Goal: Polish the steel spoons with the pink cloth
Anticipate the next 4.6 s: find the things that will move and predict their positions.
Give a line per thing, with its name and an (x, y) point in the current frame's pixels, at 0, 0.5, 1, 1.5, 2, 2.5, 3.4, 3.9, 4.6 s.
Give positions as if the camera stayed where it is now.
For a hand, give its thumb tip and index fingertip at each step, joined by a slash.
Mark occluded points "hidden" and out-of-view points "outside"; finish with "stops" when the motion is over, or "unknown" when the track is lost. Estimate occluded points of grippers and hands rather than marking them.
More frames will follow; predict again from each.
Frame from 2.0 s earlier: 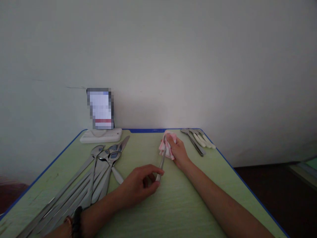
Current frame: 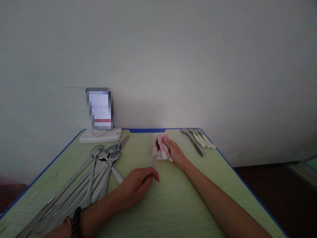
right hand: (163, 137)/(160, 144) (159, 141)/(160, 146) (159, 142)/(159, 147) (161, 140)/(160, 147) (159, 144)/(159, 144) (163, 137)/(161, 143) (163, 138)/(161, 144) (162, 138)/(161, 144) (162, 141)/(160, 143)

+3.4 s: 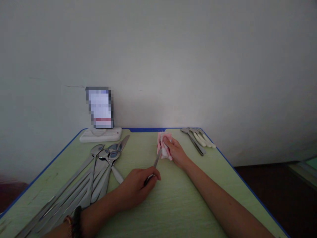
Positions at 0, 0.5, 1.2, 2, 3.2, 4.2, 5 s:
right hand: (163, 137)/(162, 143) (163, 137)/(162, 143) (162, 141)/(160, 143) (162, 141)/(160, 142) (171, 132)/(162, 141) (164, 141)/(160, 140) (164, 142)/(160, 138)

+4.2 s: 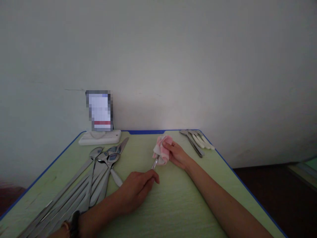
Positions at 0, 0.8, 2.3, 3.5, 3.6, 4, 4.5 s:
steel spoon: (156, 163) (155, 163) (155, 162) (144, 119) (146, 120) (148, 118) (155, 115)
pink and white cloth: (162, 149) (163, 149) (163, 147) (168, 109) (169, 109) (173, 108) (185, 102)
left hand: (154, 179)/(158, 184) (153, 179)/(158, 183) (153, 176)/(159, 179) (136, 121)/(139, 132) (138, 120)/(140, 131) (139, 120)/(139, 129) (143, 117)/(136, 133)
right hand: (162, 143)/(159, 142) (163, 144)/(159, 141) (162, 140)/(161, 140) (167, 102)/(168, 98) (169, 100)/(172, 95) (171, 102)/(165, 100) (176, 101)/(170, 100)

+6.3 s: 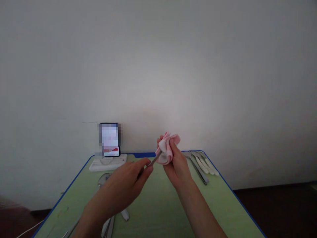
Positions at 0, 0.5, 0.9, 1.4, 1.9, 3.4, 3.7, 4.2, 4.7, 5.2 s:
steel spoon: (154, 161) (155, 167) (159, 165) (159, 169) (163, 157) (155, 144) (155, 149) (159, 156) (158, 159) (157, 154)
pink and white cloth: (167, 147) (168, 147) (173, 145) (170, 146) (174, 144) (177, 141) (167, 147) (172, 146) (171, 147) (166, 146)
left hand: (153, 166)/(150, 175) (149, 184)/(148, 188) (149, 182)/(151, 189) (153, 188)/(153, 192) (159, 167)/(158, 176) (148, 157)/(145, 164) (151, 160)/(148, 167) (153, 165)/(153, 172) (152, 167)/(153, 174) (150, 161)/(149, 174)
right hand: (171, 136)/(165, 135) (167, 140)/(168, 136) (174, 136)/(172, 134) (172, 136)/(168, 135) (183, 135)/(177, 134) (191, 130)/(181, 124) (179, 134)/(164, 138) (180, 134)/(171, 135) (177, 134)/(168, 143) (181, 133)/(168, 133)

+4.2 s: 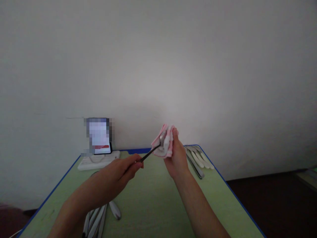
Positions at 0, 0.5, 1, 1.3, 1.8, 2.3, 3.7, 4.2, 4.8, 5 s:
steel spoon: (150, 153) (149, 155) (147, 150) (143, 152) (139, 148) (142, 146) hidden (133, 188) (140, 152) (150, 152)
pink and white cloth: (164, 141) (163, 142) (157, 142) (158, 143) (158, 141) (156, 143) (160, 182) (146, 193) (159, 137) (157, 138)
left hand: (142, 163)/(143, 170) (141, 165)/(143, 172) (138, 159)/(139, 173) (137, 161)/(133, 176) (129, 152)/(126, 165) (137, 152)/(131, 160) unknown
right hand: (173, 128)/(164, 130) (169, 128)/(159, 138) (174, 127)/(159, 127) (169, 126)/(159, 127) (171, 126)/(159, 120) (172, 127)/(154, 129) (158, 181)/(157, 184) (146, 191)/(140, 198) (162, 136)/(153, 133) unknown

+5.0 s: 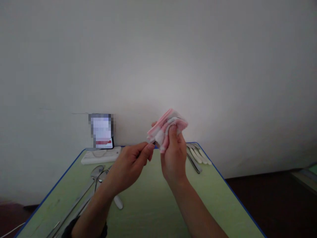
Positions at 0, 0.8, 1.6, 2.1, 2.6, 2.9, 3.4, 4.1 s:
steel spoon: (152, 142) (146, 135) (152, 146) (153, 149) (154, 145) (158, 144) (160, 143) (147, 170)
pink and white cloth: (159, 128) (153, 130) (158, 132) (158, 135) (166, 131) (168, 131) (167, 130) (168, 169)
left hand: (153, 145)/(147, 160) (142, 145)/(135, 161) (155, 146)/(145, 160) (158, 151)/(149, 162) (154, 145)/(145, 162) (162, 146)/(153, 163) (160, 148)/(153, 163) (140, 174)/(128, 189)

